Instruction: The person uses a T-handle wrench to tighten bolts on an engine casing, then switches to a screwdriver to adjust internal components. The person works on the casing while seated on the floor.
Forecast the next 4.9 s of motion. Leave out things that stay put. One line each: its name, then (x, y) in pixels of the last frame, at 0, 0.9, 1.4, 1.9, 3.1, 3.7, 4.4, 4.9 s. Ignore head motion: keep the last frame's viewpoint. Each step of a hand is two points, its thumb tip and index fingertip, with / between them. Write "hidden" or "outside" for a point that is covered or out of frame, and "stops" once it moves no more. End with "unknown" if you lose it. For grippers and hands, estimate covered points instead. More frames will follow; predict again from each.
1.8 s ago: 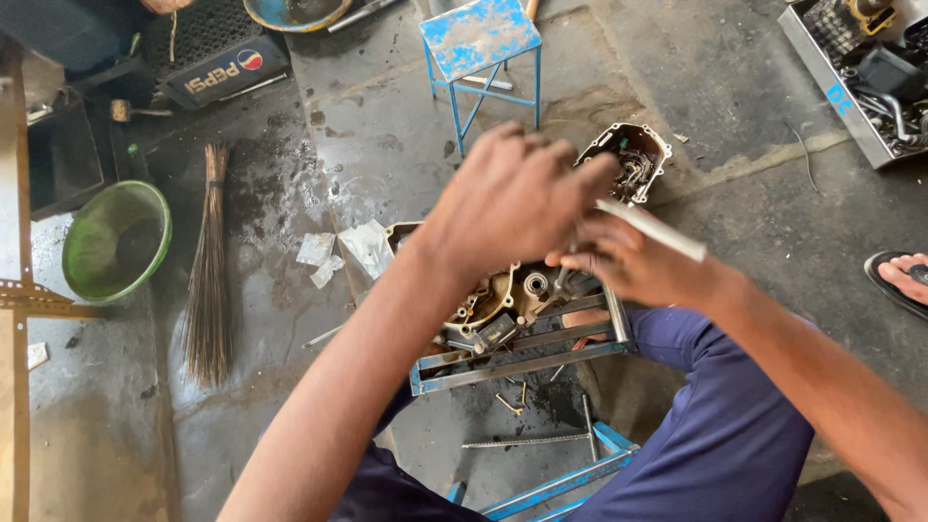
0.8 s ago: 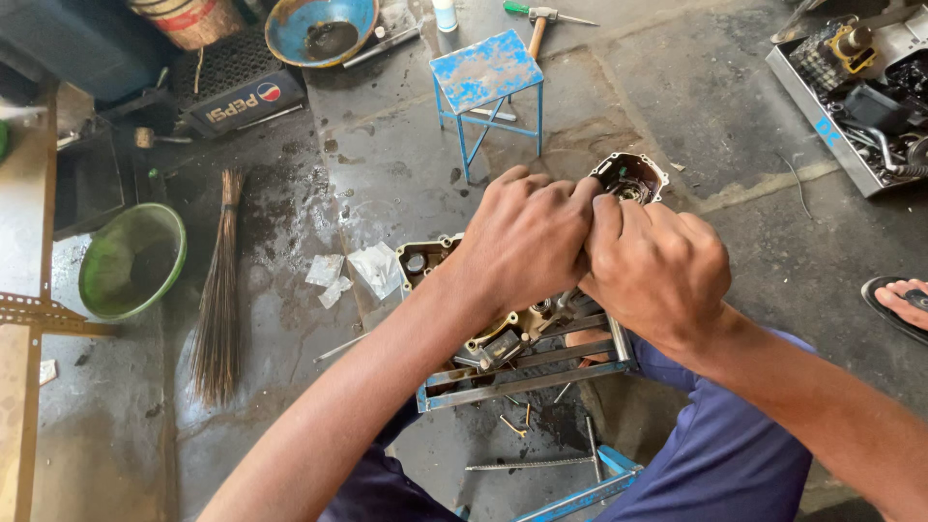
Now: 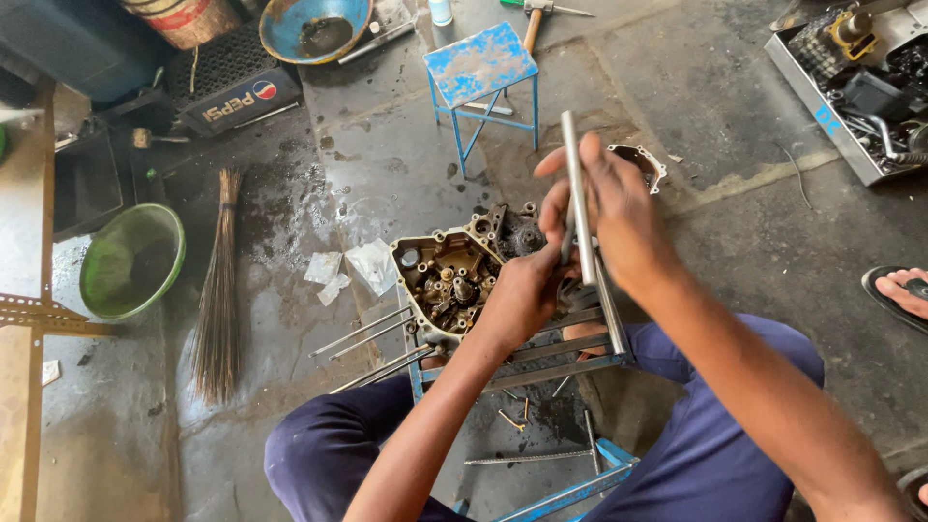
steel T-handle wrench: (573, 215) (574, 215) (550, 217) (587, 248) (604, 227) (585, 257) (580, 244) (591, 232)
left hand: (561, 277)/(571, 252) (576, 269)/(566, 262) (560, 266)/(563, 246) (586, 285)/(581, 267) (574, 285)/(580, 254) (586, 282)/(585, 248) (559, 297)/(570, 269) (568, 295)/(575, 271)
right hand: (581, 160)/(549, 179) (578, 175)/(538, 208) (596, 182)/(559, 199) (633, 186)/(578, 205) (605, 181)/(567, 212) (553, 272)/(555, 232) (610, 193)/(550, 230) (571, 176)/(535, 234)

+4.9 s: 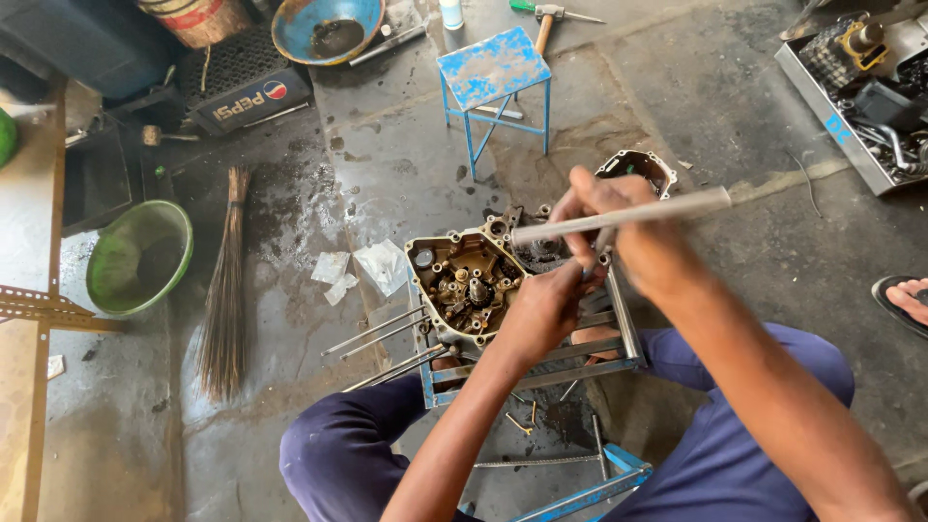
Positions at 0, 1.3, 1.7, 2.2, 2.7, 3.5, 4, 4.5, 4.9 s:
steel T-handle wrench: (608, 235) (608, 228) (622, 244) (625, 235) (606, 226) (607, 233) (654, 219) (703, 185) (671, 215)
left hand: (581, 298)/(589, 274) (583, 292)/(590, 244) (591, 299)/(603, 268) (592, 287)/(582, 274) (584, 291)/(594, 253) (587, 289)/(576, 272) (571, 280)/(569, 242) (502, 235)/(476, 190) (510, 233)/(485, 182)
right hand: (592, 179)/(554, 236) (589, 253)/(590, 231) (584, 261)/(580, 230) (584, 268)/(593, 224) (585, 262)/(586, 241) (579, 261)/(587, 229) (612, 243)/(616, 233) (652, 213)/(660, 209) (634, 232)/(647, 228)

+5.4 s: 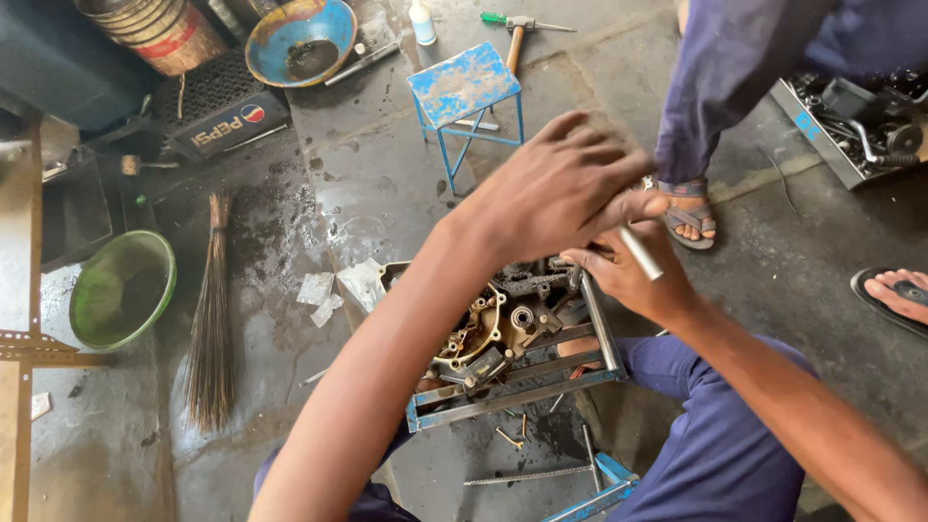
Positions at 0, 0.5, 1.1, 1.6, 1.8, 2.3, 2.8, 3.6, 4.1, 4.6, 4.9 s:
steel T-handle wrench: (624, 232) (681, 207) (620, 192) (602, 187) (611, 196) (597, 195) (614, 209) (619, 210) (617, 201) (619, 206) (623, 216)
left hand: (655, 211)/(646, 160) (716, 270)/(717, 180) (625, 224)/(619, 162) (622, 196)/(608, 160) (618, 209)/(583, 198) (594, 258)/(589, 237) (594, 274)/(595, 244) (600, 267)/(587, 239) (594, 270)/(591, 243) (603, 270)/(594, 250) (602, 271)/(596, 253)
right hand: (574, 258)/(578, 241) (718, 185)/(695, 150) (599, 216)/(643, 215) (606, 201)/(632, 193) (572, 172)/(612, 171) (584, 154)/(575, 174) (578, 246)/(602, 217) (590, 240)/(597, 211) (582, 239)/(601, 200) (592, 244)/(595, 212) (593, 246)/(597, 213)

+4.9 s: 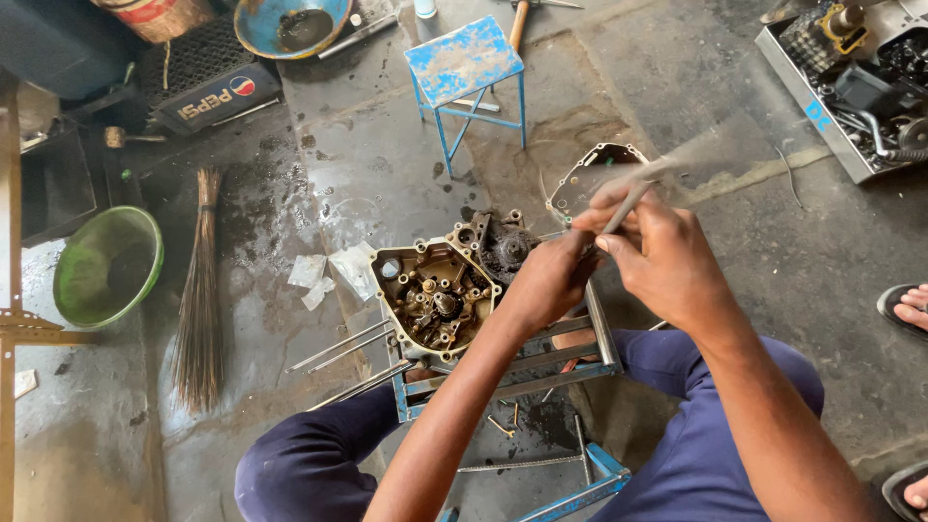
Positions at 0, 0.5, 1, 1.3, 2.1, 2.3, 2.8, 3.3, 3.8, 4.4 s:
steel T-handle wrench: (626, 206) (655, 145) (618, 151) (590, 122) (570, 164) (572, 157) (584, 143) (543, 145) (549, 150) (565, 159)
left hand: (601, 263)/(596, 243) (443, 166)/(435, 128) (589, 139)/(569, 49) (630, 126)/(608, 68) (570, 145)/(561, 117) (571, 135)/(555, 89) (518, 224)/(527, 174) (553, 194)/(532, 195) (546, 197)/(540, 190) (566, 205)/(557, 195)
right hand: (594, 237)/(600, 202) (610, 178)/(614, 171) (579, 203)/(580, 192) (566, 176)/(566, 173) (541, 140)/(594, 143) (527, 130)/(584, 134) (640, 59)/(564, 153) (586, 155)/(552, 140) (588, 168)/(551, 147) (584, 148)/(550, 172)

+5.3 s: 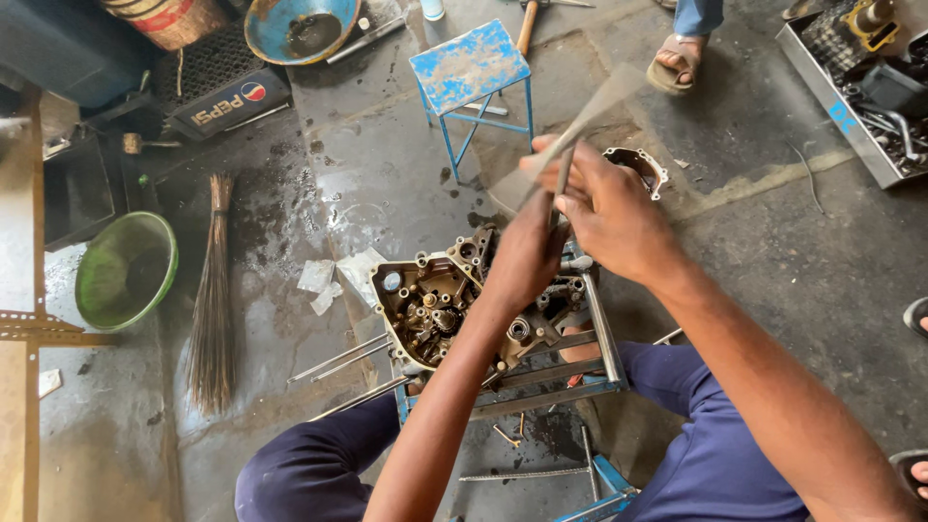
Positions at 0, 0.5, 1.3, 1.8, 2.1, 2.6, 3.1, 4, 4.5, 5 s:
steel T-handle wrench: (564, 168) (578, 179) (564, 177) (571, 197) (575, 193) (562, 168) (566, 172) (521, 151) (496, 150) (487, 122)
left hand: (565, 226)/(555, 209) (560, 238)/(559, 221) (561, 229)/(560, 210) (547, 231)/(554, 202) (556, 243)/(563, 220) (552, 230)/(550, 209) (542, 232)/(527, 202) (511, 124)/(486, 40) (505, 156)/(481, 105) (488, 132)/(496, 85)
right hand: (546, 201)/(538, 147) (540, 213)/(548, 179) (543, 214)/(537, 168) (540, 220)/(544, 190) (548, 210)/(547, 158) (541, 210)/(553, 172) (549, 196)/(555, 186) (507, 171)/(512, 162) (499, 226)/(526, 206) (466, 138)/(506, 73)

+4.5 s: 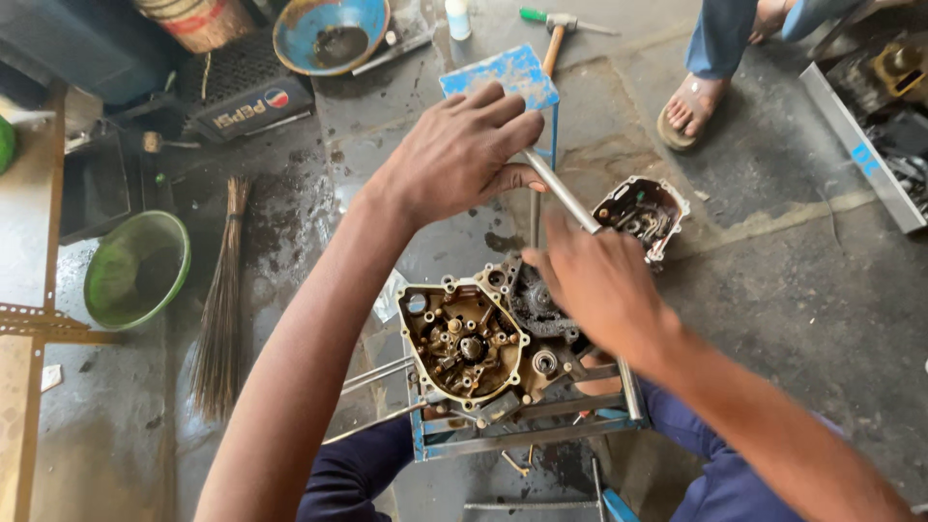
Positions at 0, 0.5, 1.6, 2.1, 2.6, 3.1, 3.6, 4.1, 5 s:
steel T-handle wrench: (535, 181) (526, 152) (531, 167) (555, 184) (543, 182) (550, 183) (536, 178) (545, 179) (547, 171)
left hand: (544, 188)/(522, 136) (526, 162)/(536, 116) (542, 210)/(550, 190) (549, 237)/(544, 227) (547, 241)/(545, 221) (537, 243)/(533, 245) (534, 243)/(532, 231) (540, 240)/(543, 235) (537, 240)/(528, 223)
right hand: (529, 255)/(557, 236) (503, 166)/(550, 106) (536, 88)/(503, 111) (524, 210)/(541, 182) (529, 208)/(534, 171) (522, 219)/(543, 173) (523, 214)/(534, 183) (528, 211)/(530, 174) (517, 212)/(529, 164)

